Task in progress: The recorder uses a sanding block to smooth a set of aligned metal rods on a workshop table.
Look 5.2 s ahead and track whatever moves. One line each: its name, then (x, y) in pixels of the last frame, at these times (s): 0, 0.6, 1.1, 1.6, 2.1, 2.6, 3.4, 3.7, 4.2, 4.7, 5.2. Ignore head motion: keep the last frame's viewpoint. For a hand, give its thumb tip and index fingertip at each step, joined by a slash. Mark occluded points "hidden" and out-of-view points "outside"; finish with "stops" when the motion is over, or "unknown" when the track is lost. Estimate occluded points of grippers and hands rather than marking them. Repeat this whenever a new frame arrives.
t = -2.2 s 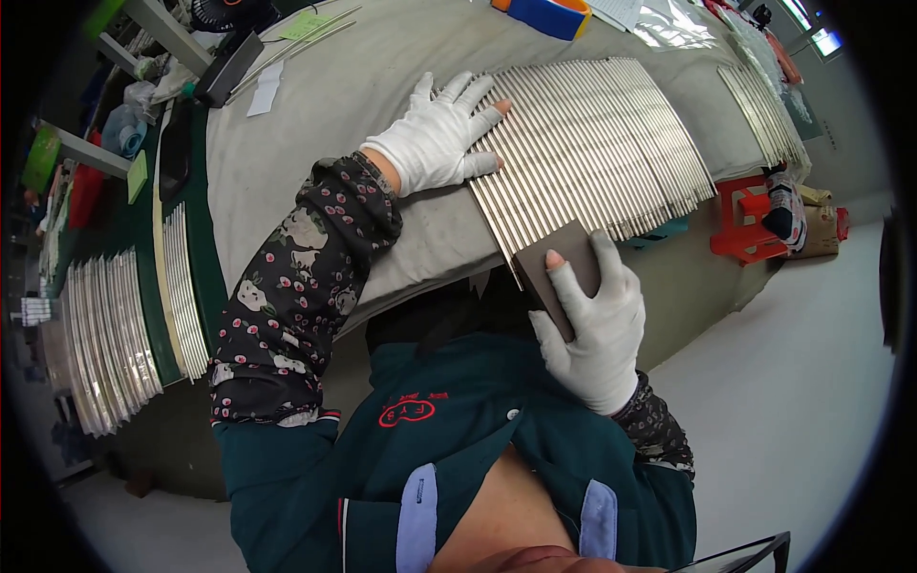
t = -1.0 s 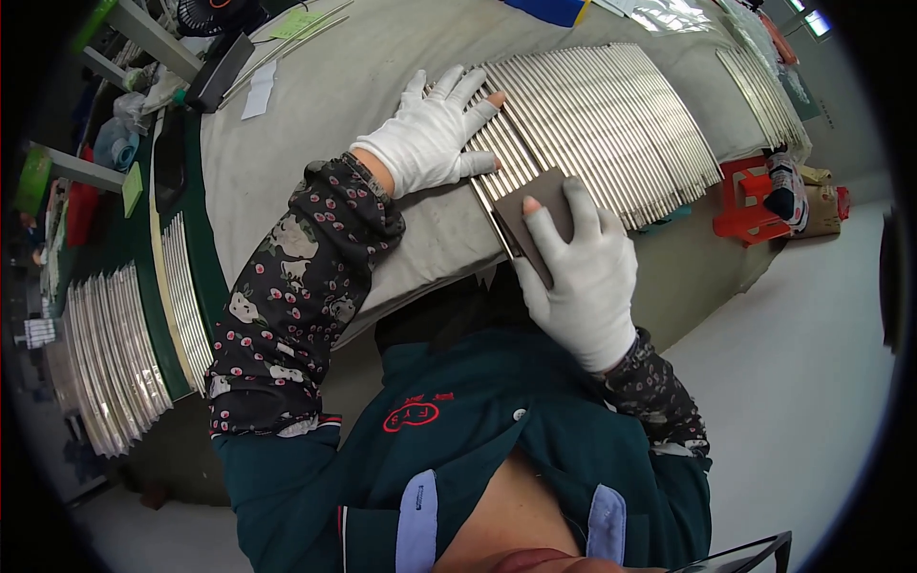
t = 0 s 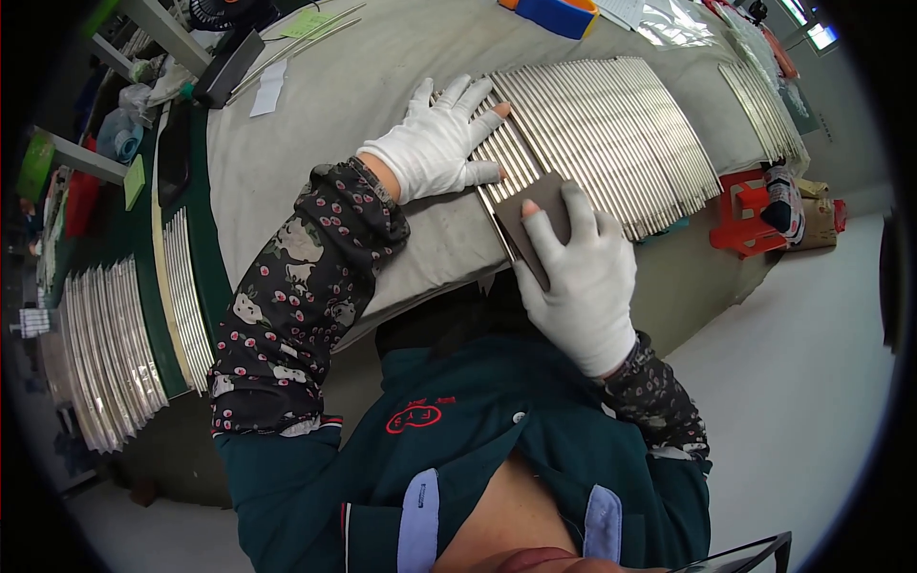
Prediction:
dark brown sanding block: (539, 225) (578, 282) (532, 211) (539, 237) (668, 269) (646, 270) (630, 278) (623, 267) (642, 267) (668, 259) (605, 224)
row of shiny metal rods: (587, 155) (588, 159) (585, 155) (585, 156) (587, 161) (569, 164) (566, 164) (583, 161) stops
single shiny metal rod: hidden hidden hidden hidden hidden hidden hidden hidden (529, 184) (536, 171) (544, 156)
left hand: (500, 175)/(500, 102) (505, 173)/(500, 104) (490, 150)/(477, 91) (481, 147)/(471, 88) (516, 146)/(509, 84) (484, 160)/(486, 100) (488, 106)/(474, 55) (522, 196)/(533, 176) (529, 202)/(539, 188) (543, 195)/(548, 177) (559, 184)/(562, 172)
right hand: (531, 265)/(533, 206) (572, 327)/(571, 269) (527, 257)/(528, 199) (535, 284)/(531, 227) (646, 298)/(675, 250) (628, 298)/(653, 253) (613, 307)/(642, 258) (606, 304)/(627, 253) (623, 304)/(648, 250) (646, 288)/(674, 241) (596, 266)/(602, 214)

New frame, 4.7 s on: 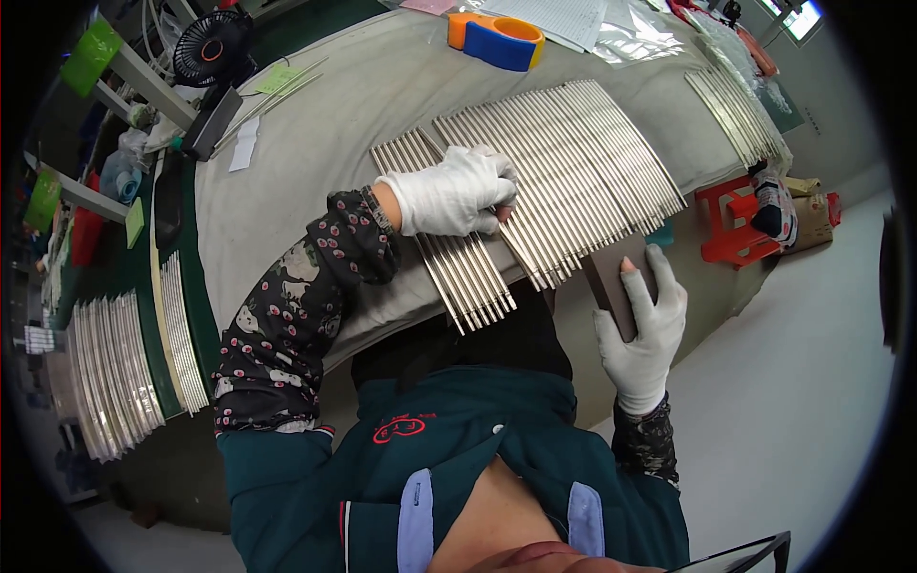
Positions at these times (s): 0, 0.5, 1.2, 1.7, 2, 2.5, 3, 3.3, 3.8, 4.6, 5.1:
dark brown sanding block: (623, 282) (546, 253) (614, 196) (636, 236) (612, 293) (573, 314) (589, 313) (598, 308) (616, 301) (560, 287) (590, 248)
single shiny metal rod: (487, 206) (495, 190) (502, 194) (488, 207) hidden hidden hidden hidden hidden hidden hidden
left hand: (495, 228)/(499, 211) (512, 216)/(514, 204) (514, 218)/(515, 207) (498, 223)/(500, 215) (483, 203)/(487, 141) (491, 198)/(489, 138) (480, 202)/(484, 141) (487, 194)/(499, 139) (508, 245)/(520, 230) (533, 229)/(534, 218) (539, 230)/(539, 220)
right hand: (605, 313)/(626, 263) (541, 296)/(540, 244) (604, 218)/(613, 174) (628, 265)/(641, 219) (601, 326)/(613, 279) (560, 347)/(572, 304) (576, 347)/(592, 301) (586, 341)/(603, 296) (600, 329)/(622, 286) (563, 322)/(565, 272) (588, 289)/(592, 239)

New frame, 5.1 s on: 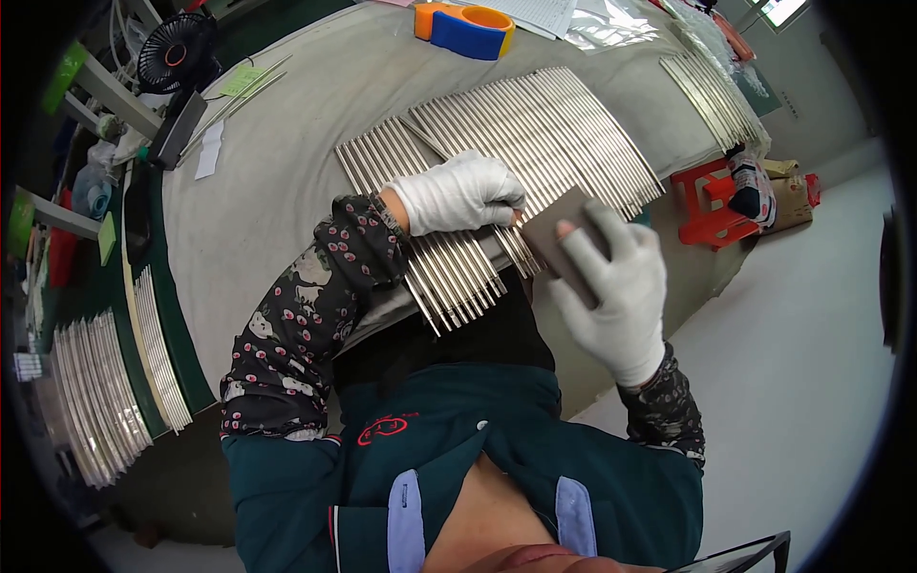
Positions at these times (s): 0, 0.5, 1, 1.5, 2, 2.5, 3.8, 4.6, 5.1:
dark brown sanding block: (567, 241) (585, 245) (645, 243) (628, 255) (611, 267) (613, 260) (622, 257) (576, 236) (610, 189)
left hand: (514, 223)/(513, 212) (515, 225)/(512, 215) (510, 228)/(512, 216) (452, 192)/(458, 128) (472, 223)/(489, 161) (491, 190)/(496, 177) (516, 204)/(515, 191) (524, 200)/(524, 188) (530, 202)/(527, 192)
right hand: (567, 283)/(570, 232) (576, 284)/(584, 233) (632, 272)/(651, 228) unknown

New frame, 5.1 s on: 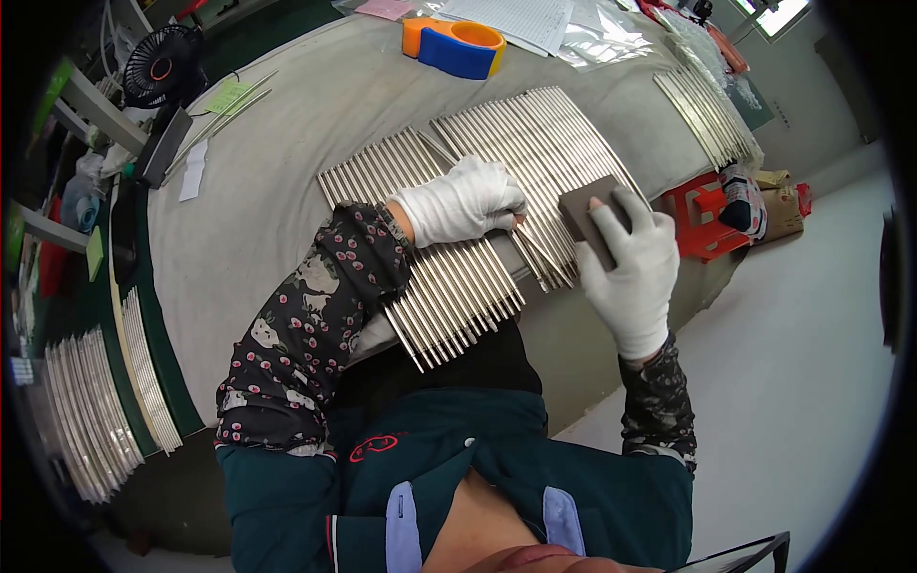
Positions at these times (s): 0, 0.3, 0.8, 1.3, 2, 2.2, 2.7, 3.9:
dark brown sanding block: (598, 219) (556, 240) (569, 250) (632, 250) (579, 320) (570, 324) (562, 325) (585, 318)
left hand: (515, 230)/(513, 220) (514, 229)/(512, 217) (515, 228)/(512, 219) (514, 226)/(514, 216) (455, 184)/(455, 128) (449, 157)/(434, 108) (434, 169)/(434, 122) (479, 288)/(493, 216)
right hand: (591, 247)/(599, 205) (558, 275)/(557, 230) (566, 288)/(569, 243) (622, 279)/(639, 238) (570, 357)/(580, 314) (562, 361)/(570, 317) (551, 362)/(560, 318) (577, 350)/(588, 306)

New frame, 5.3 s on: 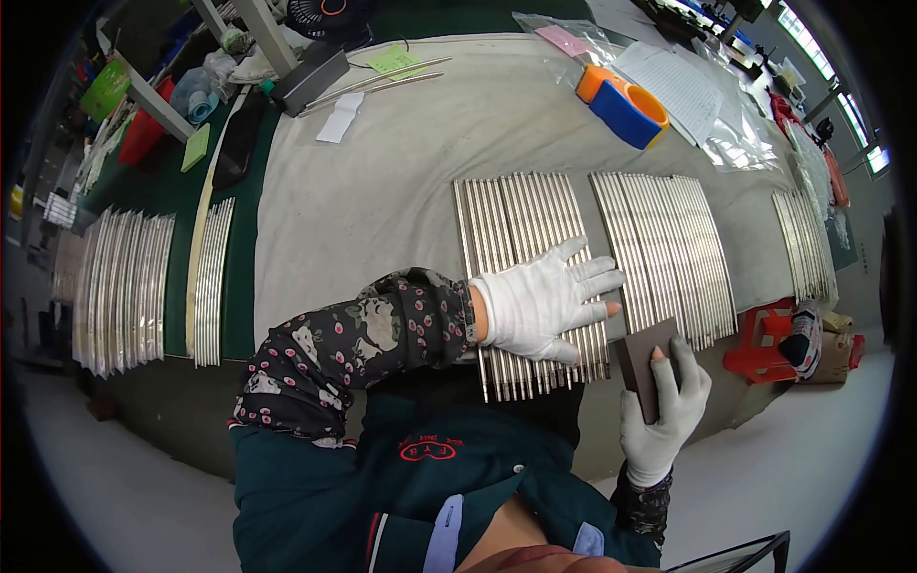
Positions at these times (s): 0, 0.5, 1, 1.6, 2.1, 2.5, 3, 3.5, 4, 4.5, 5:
dark brown sanding block: (649, 364) (646, 364) (632, 351) (615, 335) (644, 323) (648, 321) (682, 328) (718, 361) (761, 252) stops
row of shiny metal rods: (590, 275) (590, 278) (583, 263) (583, 250) (590, 251) (588, 255) (589, 265) (597, 278) (582, 274) (581, 275) (583, 282)
left hand: (575, 362)/(611, 303) (584, 365)/(614, 307) (568, 334)/(598, 267) (542, 318)/(563, 257) (588, 334)/(618, 284) (585, 337)/(614, 287) (542, 350)/(579, 294) (626, 355)/(666, 310) (537, 397)/(601, 334) (503, 405)/(574, 340) (512, 412)/(569, 348)
right hand: (633, 397)/(659, 352) (628, 397)/(655, 350) (619, 387)/(643, 340) (620, 343)/(623, 331) (633, 335)/(655, 304) (636, 337)/(657, 305) (670, 352)/(693, 311) (696, 382)/(728, 349) (744, 257)/(760, 245) (666, 287)/(688, 234) (706, 267)/(725, 235)

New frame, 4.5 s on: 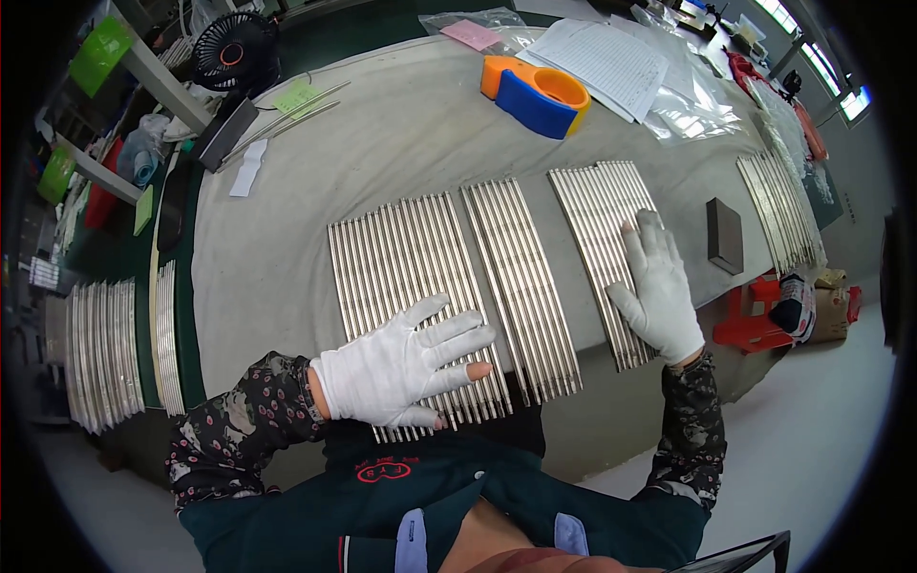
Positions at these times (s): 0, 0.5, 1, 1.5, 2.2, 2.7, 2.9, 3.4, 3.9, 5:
dark brown sanding block: (725, 236) (725, 236) (725, 236) (725, 236) (725, 236) (725, 236) (725, 236) (725, 236) (725, 236) (713, 295)
row of shiny metal rods: (499, 294) (495, 300) (494, 297) (487, 293) (480, 296) (483, 299) (483, 298) (486, 299) (491, 288) (491, 288)
single shiny metal rod: hidden hidden hidden hidden hidden hidden hidden hidden (597, 277) (637, 251)
left hand: (434, 434)/(495, 366) (438, 443)/(491, 374) (430, 414)/(492, 352) (447, 362)/(494, 298) (454, 373)/(499, 297) (551, 324)/(581, 264) (555, 323)/(584, 263) (547, 322)/(577, 262) (605, 306)/(612, 295) (650, 281)/(646, 273)
right hand: (608, 289)/(630, 224) (656, 259)/(676, 217) (645, 256)/(633, 217) (596, 259)/(599, 210) (591, 286)/(603, 230) (627, 306)/(634, 261) (630, 309)/(639, 263) (603, 371)/(613, 367) (643, 356)/(653, 364) (694, 323)/(718, 280)

